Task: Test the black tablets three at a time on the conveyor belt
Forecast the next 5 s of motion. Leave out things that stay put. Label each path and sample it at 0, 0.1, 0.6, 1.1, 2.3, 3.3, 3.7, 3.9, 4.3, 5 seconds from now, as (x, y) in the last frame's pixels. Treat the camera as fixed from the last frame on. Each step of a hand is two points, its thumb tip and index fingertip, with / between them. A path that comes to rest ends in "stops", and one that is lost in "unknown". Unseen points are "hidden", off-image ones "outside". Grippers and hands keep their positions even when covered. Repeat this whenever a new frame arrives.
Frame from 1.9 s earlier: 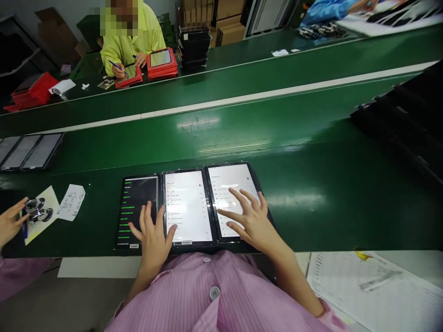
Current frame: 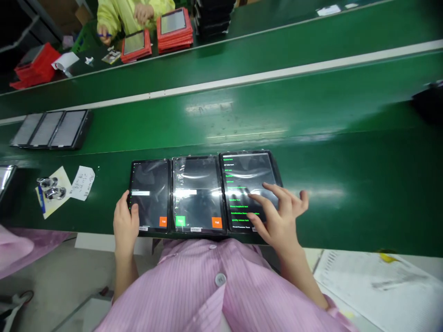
left hand: (135, 203)/(129, 190) (134, 204)/(131, 191) (136, 204)/(120, 189) (133, 203)/(124, 187) (169, 187)/(174, 165) (156, 174)/(158, 168) (158, 165)/(156, 165) (160, 160)/(158, 161) (171, 154)/(167, 163) (225, 155)/(215, 161)
right hand: (248, 210)/(248, 195) (245, 211)/(243, 195) (211, 207)/(209, 194) (246, 194)/(250, 176) (207, 183)/(202, 163) (252, 170)/(250, 161) (212, 178)/(207, 163) (231, 165)/(227, 154) (291, 147)/(269, 152) (270, 148)/(259, 144)

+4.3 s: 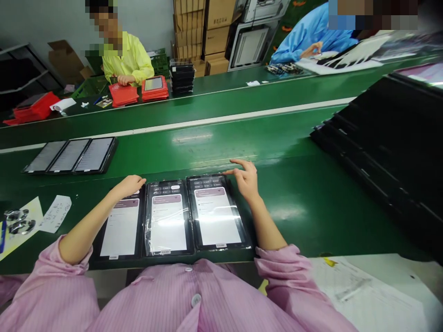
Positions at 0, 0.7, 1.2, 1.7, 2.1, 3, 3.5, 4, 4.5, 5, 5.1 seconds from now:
left hand: (147, 178)/(144, 187) (190, 179)/(185, 184) (186, 178)/(188, 175) (181, 181)/(185, 172) (150, 181)/(152, 175) (123, 221)/(132, 214) (127, 230)/(132, 217) (133, 218)/(134, 203) (145, 211)/(149, 192) (141, 200)/(140, 179) (139, 196)/(135, 178)
right hand: (234, 170)/(223, 175) (223, 172)/(218, 169) (224, 166)/(216, 174) (223, 167)/(217, 170) (219, 174)/(221, 167) (181, 228)/(178, 205) (189, 221)/(185, 202) (221, 213)/(222, 203) (233, 191)/(232, 186) (232, 193)/(234, 193) (232, 193)/(234, 193)

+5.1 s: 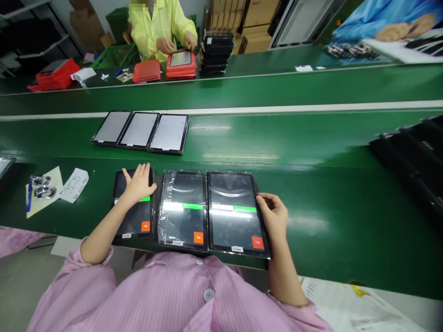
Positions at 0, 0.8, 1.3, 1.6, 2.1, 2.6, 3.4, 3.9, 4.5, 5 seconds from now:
left hand: (154, 183)/(152, 163) (156, 176)/(151, 170) (182, 176)/(186, 163) (195, 193)/(207, 178) (194, 193)/(205, 185) (177, 194)/(186, 177) (122, 180)/(128, 178) (116, 220)/(120, 205) (131, 190)/(130, 176) (162, 172)/(164, 171)
right hand: (257, 196)/(258, 196) (257, 197)/(256, 190) (257, 196)/(256, 189) (257, 196)/(255, 188) (257, 195)/(255, 189) (257, 196)/(256, 189) (257, 196)/(257, 189) (230, 215)/(223, 205) (176, 246)/(173, 231) (221, 238)/(217, 238)

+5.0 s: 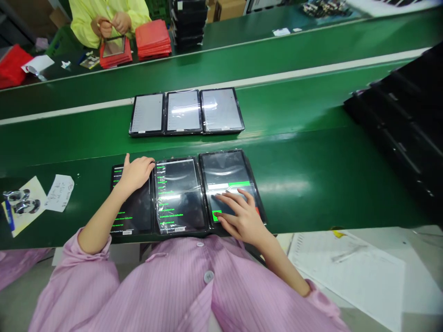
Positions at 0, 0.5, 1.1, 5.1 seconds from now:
tray of three black tablets: (183, 112) (183, 112) (183, 112) (258, 98)
left hand: (153, 163)/(155, 162) (151, 166)/(151, 163) (153, 164)/(153, 157) (198, 111)/(200, 113)
right hand: (221, 216)/(217, 217) (250, 156)/(247, 152) (238, 188)/(231, 184) outside

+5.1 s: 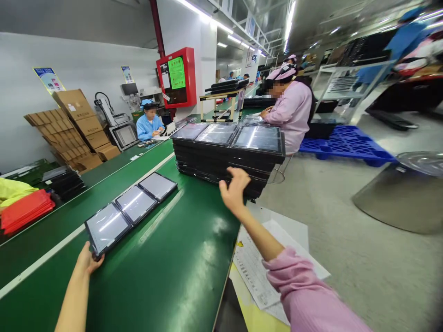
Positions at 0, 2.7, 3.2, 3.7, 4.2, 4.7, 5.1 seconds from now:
tray of three black tablets: (135, 204) hidden outside stops
right hand: (223, 180)/(230, 166) (218, 171)/(209, 168) unknown

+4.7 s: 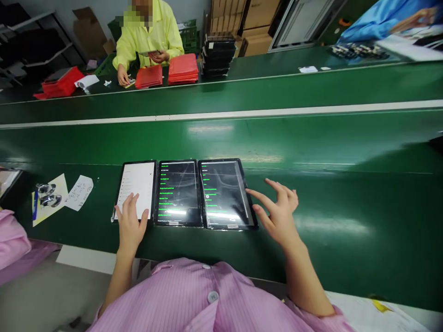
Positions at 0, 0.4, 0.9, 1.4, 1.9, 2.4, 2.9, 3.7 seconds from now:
tray of three black tablets: (178, 193) (178, 193) (178, 193) (184, 203) (193, 210) stops
left hand: (146, 208)/(140, 194) (167, 211)/(162, 198) (123, 204)/(116, 196) (117, 211)/(120, 200) (127, 216)/(122, 198) (183, 230)/(184, 208) (155, 210)/(158, 202) (166, 203)/(170, 183)
right hand: (254, 202)/(246, 190) (234, 202)/(223, 200) (265, 193)/(255, 181) (286, 209)/(265, 196) (309, 220)/(285, 211) (280, 228)/(287, 208) (251, 226)/(244, 221) (211, 204)/(208, 188)

